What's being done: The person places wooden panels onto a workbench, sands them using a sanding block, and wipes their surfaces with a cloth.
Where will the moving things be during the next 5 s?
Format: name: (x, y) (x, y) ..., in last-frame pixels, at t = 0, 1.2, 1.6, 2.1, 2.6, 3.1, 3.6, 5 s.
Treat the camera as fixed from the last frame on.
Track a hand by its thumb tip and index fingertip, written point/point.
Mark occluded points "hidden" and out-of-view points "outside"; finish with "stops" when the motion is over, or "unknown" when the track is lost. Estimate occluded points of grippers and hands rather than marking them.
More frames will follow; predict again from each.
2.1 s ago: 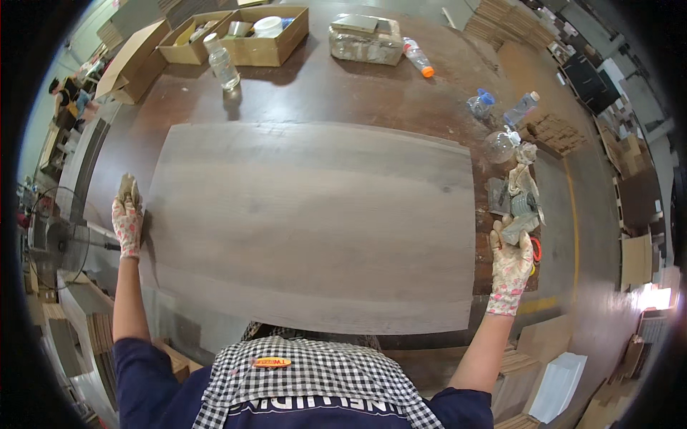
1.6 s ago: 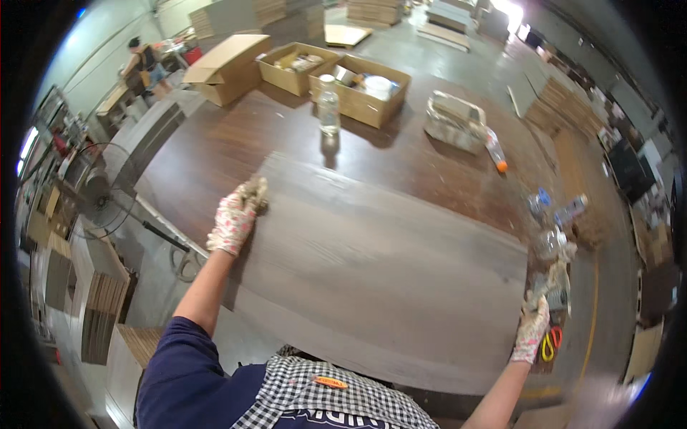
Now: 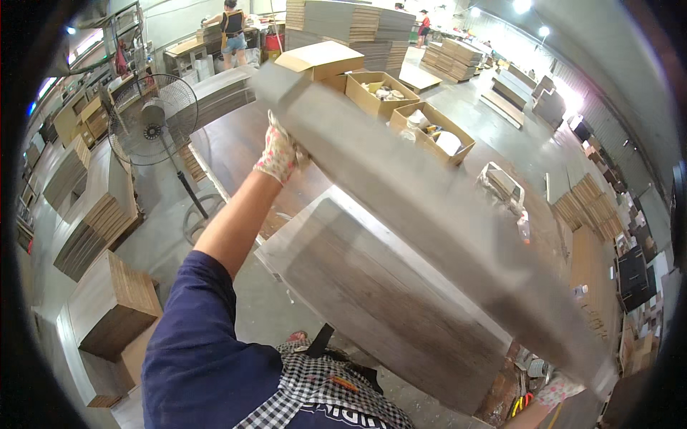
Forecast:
grey wood-grain panel: (445, 220) (391, 300) (406, 312) (452, 333) stops
crumpled beige cloth: (301, 156) (282, 198) (287, 198) (390, 206) (420, 284) (425, 286) (444, 309) (472, 334)
grey sanding block: hidden (504, 390) (506, 399) (507, 416) outside outside (508, 376) (527, 356)
left hand: (293, 104)/(305, 108) (289, 190)/(298, 190) (291, 197)/(297, 198) (395, 220)/(403, 204) (432, 291)/(437, 285) (435, 293)/(440, 288) (461, 313)/(460, 310) (481, 342)/(487, 334)
right hand: (595, 360)/(595, 352) (512, 399)/(512, 385) (515, 404)/(513, 392) (502, 416)/(511, 412) outside outside (500, 386)/(513, 375) (520, 359)/(533, 348)

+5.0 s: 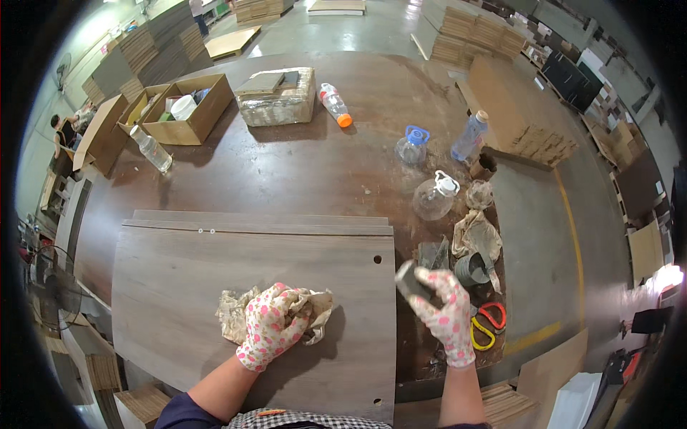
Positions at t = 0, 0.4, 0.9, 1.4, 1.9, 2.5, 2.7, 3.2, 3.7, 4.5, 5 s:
crumpled beige cloth: (277, 311) (276, 311) (278, 307) (255, 315) (223, 309) (221, 311) (223, 311) (216, 308) (209, 310) (212, 311) (219, 311)
grey sanding block: (415, 284) (407, 336) (406, 381) (436, 357) (317, 230) (432, 222) (404, 223) (430, 211) (401, 221) (403, 220) (398, 225)
left hand: (307, 310)/(307, 296) (306, 308)/(306, 297) (304, 304)/(307, 291) (279, 311)/(281, 298) (246, 317)/(248, 301) (245, 319)/(245, 303) (245, 320)/(246, 301) (235, 307)/(238, 301) (227, 303)/(227, 301) (230, 312)/(230, 303) (240, 311)/(240, 305)
right hand: (406, 294)/(418, 268) (402, 346)/(410, 317) (401, 399)/(410, 367) (427, 370)/(447, 344) (320, 243)/(330, 218) (422, 225)/(440, 211) (394, 230)/(411, 213) (427, 221)/(439, 205) (401, 221)/(406, 207) (400, 233)/(400, 216) (390, 230)/(398, 215)

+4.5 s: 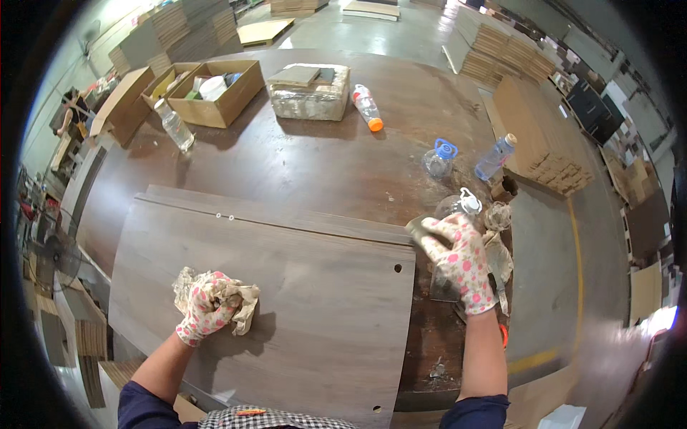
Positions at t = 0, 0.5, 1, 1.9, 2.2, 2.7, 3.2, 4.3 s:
crumpled beige cloth: (218, 297) (225, 298) (233, 296) (149, 285) (134, 289) (138, 292) (100, 284) (109, 305)
grey sanding block: (424, 232) (419, 235) (384, 229) (183, 201) (209, 185) (139, 190) (125, 258) (117, 288)
left hand: (237, 301)/(238, 291) (247, 301)/(248, 295) (259, 307)/(261, 297) (161, 302)/(166, 288) (143, 303)/(149, 292) (146, 307)/(150, 293) (96, 277)/(99, 270) (101, 299)/(105, 290)
right hand: (420, 243)/(422, 227) (411, 240)/(420, 226) (373, 231)/(388, 219) (178, 207)/(187, 189) (202, 192)/(213, 174) (141, 194)/(142, 179) (128, 255)/(123, 240) (124, 301)/(116, 289)

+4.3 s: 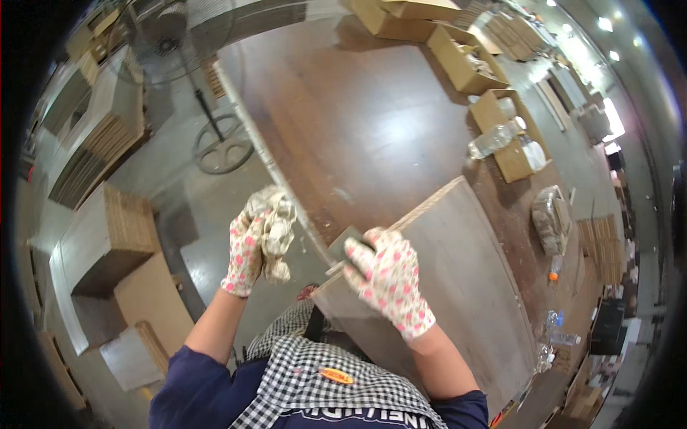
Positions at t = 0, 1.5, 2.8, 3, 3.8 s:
crumpled beige cloth: (273, 227) (382, 279) (406, 272) (420, 279) (434, 291)
grey sanding block: (350, 247) (474, 207) (524, 317) (514, 304) (527, 332)
left hand: (265, 209)/(274, 197) (392, 296)/(408, 278) (422, 284)/(423, 276) (432, 291)/(431, 283) (444, 291)/(448, 288)
right hand: (353, 274)/(353, 252) (471, 223)/(477, 206) (514, 324)/(524, 311) (511, 323)/(519, 312) (521, 342)/(527, 334)

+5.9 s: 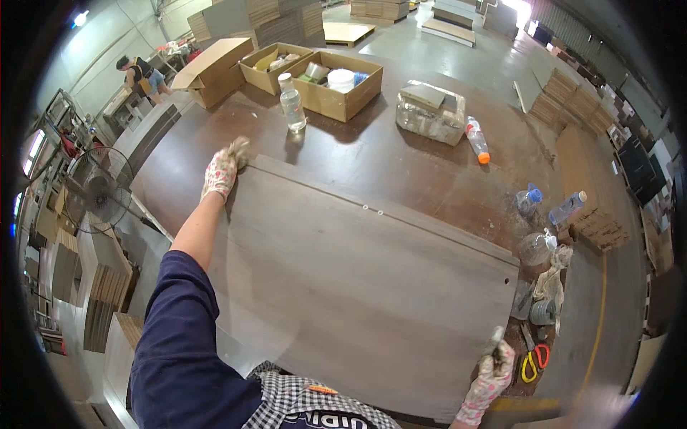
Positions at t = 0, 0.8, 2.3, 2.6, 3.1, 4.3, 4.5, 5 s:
crumpled beige cloth: (236, 153) (180, 271) (221, 331) (220, 333) (224, 332) (268, 363) (275, 366) (289, 375)
grey sanding block: (495, 344) (270, 326) (221, 312) (213, 301) (230, 317) (298, 349) (374, 390) (423, 400)
left hand: (240, 151)/(237, 147) (180, 283)/(183, 266) (217, 325)/(215, 327) (217, 327)/(215, 329) (221, 327)/(218, 327) (266, 360)/(270, 354) (277, 364)/(281, 357) (290, 374)/(292, 366)
right hand: (488, 353)/(497, 343) (264, 343)/(271, 328) (223, 332)/(216, 315) (210, 318)/(208, 302) (232, 330)/(221, 311) (302, 369)/(299, 359) (364, 398)/(363, 389) (406, 407)/(410, 400)

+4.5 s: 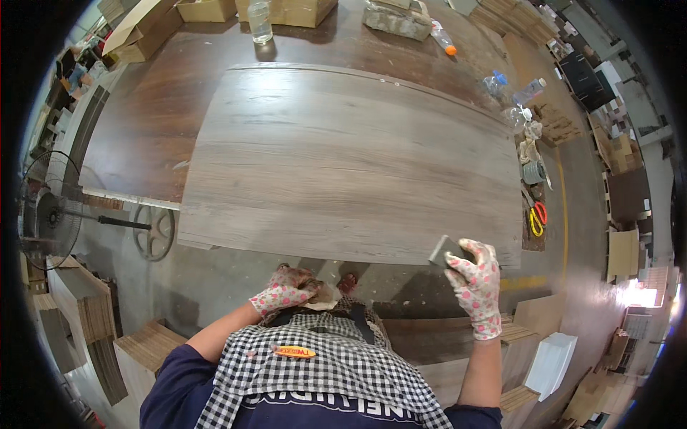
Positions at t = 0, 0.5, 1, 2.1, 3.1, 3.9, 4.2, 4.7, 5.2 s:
crumpled beige cloth: (313, 293) (332, 296) (352, 296) (448, 237) (206, 212) (264, 118) (239, 77) (315, 160) (207, 137)
grey sanding block: (448, 253) (487, 252) (487, 249) (527, 271) (502, 212) (469, 180) (483, 188) (515, 194) (527, 162)
left hand: (316, 289)/(314, 282) (335, 293)/(329, 286) (357, 296)/(350, 291) (438, 238)/(456, 224) (196, 210)/(189, 185) (268, 120)/(270, 111) (243, 74)/(238, 71) (322, 197)/(342, 170) (205, 124)/(203, 122)
right hand: (439, 269)/(440, 255) (474, 266)/(478, 254) (490, 268)/(493, 256) (515, 282)/(527, 273) (498, 230)/(507, 211) (488, 196)/(468, 165) (495, 205)/(482, 168) (526, 209)/(518, 180) (527, 164)/(524, 155)

